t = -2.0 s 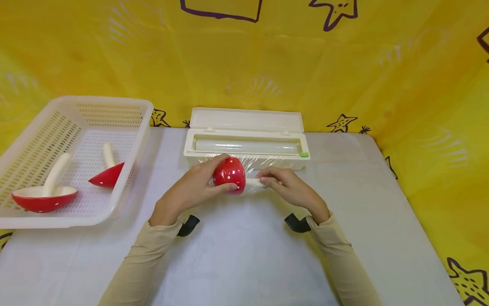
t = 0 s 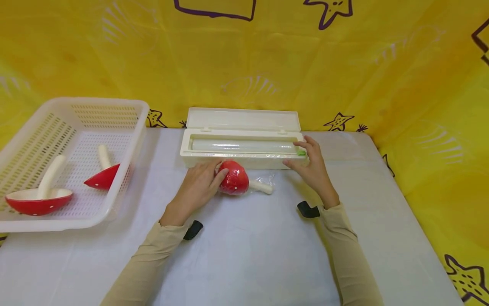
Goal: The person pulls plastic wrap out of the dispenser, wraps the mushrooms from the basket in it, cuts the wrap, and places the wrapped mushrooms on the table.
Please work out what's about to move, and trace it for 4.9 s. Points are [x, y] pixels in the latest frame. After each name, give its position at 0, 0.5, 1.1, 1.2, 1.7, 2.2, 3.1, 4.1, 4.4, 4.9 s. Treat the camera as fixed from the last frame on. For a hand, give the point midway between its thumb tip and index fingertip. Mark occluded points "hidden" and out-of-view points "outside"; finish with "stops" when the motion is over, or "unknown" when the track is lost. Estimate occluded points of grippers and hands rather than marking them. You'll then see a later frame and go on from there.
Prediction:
red-capped toy mushroom: [237, 179] [235, 189] [235, 194] [236, 196] [235, 210] [239, 211] stops
sheet of clear plastic wrap: [254, 175] [251, 177] [250, 180] [251, 180] [249, 184] stops
left hand: [223, 167] [223, 166] [225, 177] [227, 179] [228, 195] [230, 186] [265, 161] [296, 149] [300, 152] [302, 156]

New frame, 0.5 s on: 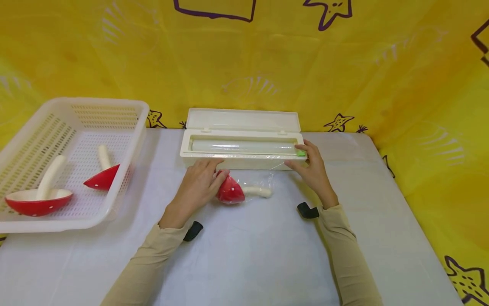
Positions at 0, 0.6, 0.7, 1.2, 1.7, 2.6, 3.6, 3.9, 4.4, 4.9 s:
red-capped toy mushroom: [235, 190] [236, 195] [236, 196] [235, 210] [239, 212] stops
left hand: [223, 167] [225, 177] [227, 180] [228, 196] [230, 187] [265, 162] [296, 149] [300, 153] [302, 156] [289, 155]

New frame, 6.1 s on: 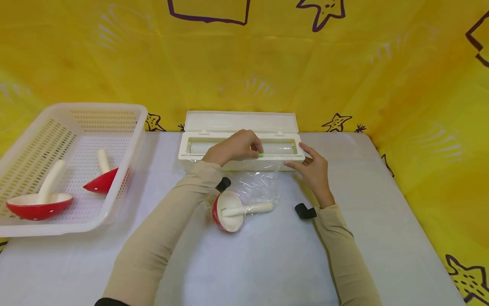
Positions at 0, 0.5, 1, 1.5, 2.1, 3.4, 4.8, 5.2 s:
sheet of clear plastic wrap: [247, 185] [247, 185] [247, 185] [247, 185] [247, 185] [241, 184] [245, 197] [250, 189]
green sliding cutter: [261, 155] [247, 155] [239, 154] [233, 155] [206, 155] [184, 153] stops
left hand: [256, 155] [242, 156] [235, 156] [228, 156] [201, 156] [185, 165] [209, 196] [217, 191]
right hand: [291, 153] [291, 153] [292, 153] [291, 153] [292, 153] [286, 159] [281, 164] [279, 173]

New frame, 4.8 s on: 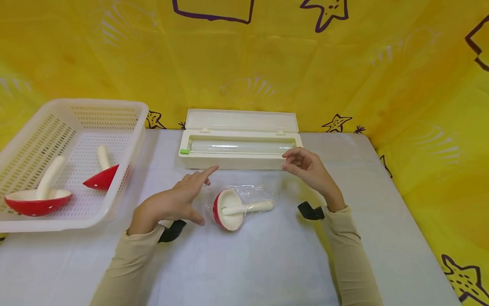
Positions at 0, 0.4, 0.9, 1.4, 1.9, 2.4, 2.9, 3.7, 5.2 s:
red-capped toy mushroom: [233, 209] [235, 207] [238, 203] [236, 201] [236, 201] [237, 197] [243, 194] [238, 184] [241, 198]
sheet of clear plastic wrap: [244, 196] [250, 188] [254, 192] [248, 205] [249, 212] [240, 197] [244, 195] [239, 186] [242, 198]
left hand: [209, 194] [217, 189] [217, 203] [216, 202] [213, 203] [214, 202] [225, 202] [226, 187] [230, 196]
right hand: [281, 163] [279, 172] [273, 178] [248, 222] [251, 198] [251, 202] [258, 195] [248, 196] [258, 199]

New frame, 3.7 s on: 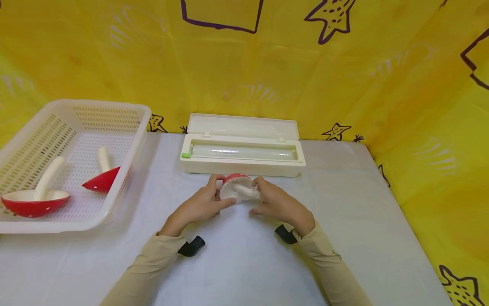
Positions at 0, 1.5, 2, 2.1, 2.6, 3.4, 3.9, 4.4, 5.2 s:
red-capped toy mushroom: [238, 189] [242, 203] [261, 204] [269, 203] [303, 196] [310, 193] stops
sheet of clear plastic wrap: [241, 190] [243, 203] [262, 203] [269, 202] [303, 196] [306, 192] stops
left hand: [227, 192] [231, 201] [230, 197] [229, 195] [223, 187] [212, 174] [205, 159] stops
right hand: [249, 202] [259, 205] [278, 201] [285, 200] [317, 193] [315, 172] [283, 164] [275, 162] [275, 162]

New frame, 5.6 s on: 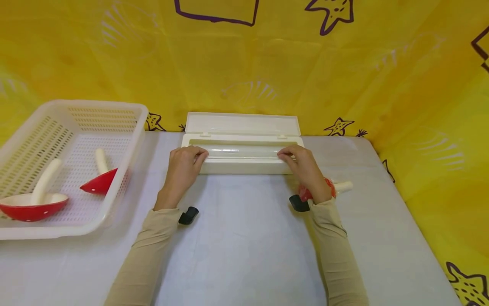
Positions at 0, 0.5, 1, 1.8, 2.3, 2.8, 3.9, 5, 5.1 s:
left hand: [203, 154] [202, 151] [204, 153] [198, 153] [199, 150] [198, 148] [198, 146] [199, 151] [199, 152]
right hand: [277, 156] [280, 152] [280, 152] [286, 152] [287, 150] [289, 150] [290, 147] [290, 154] [290, 155]

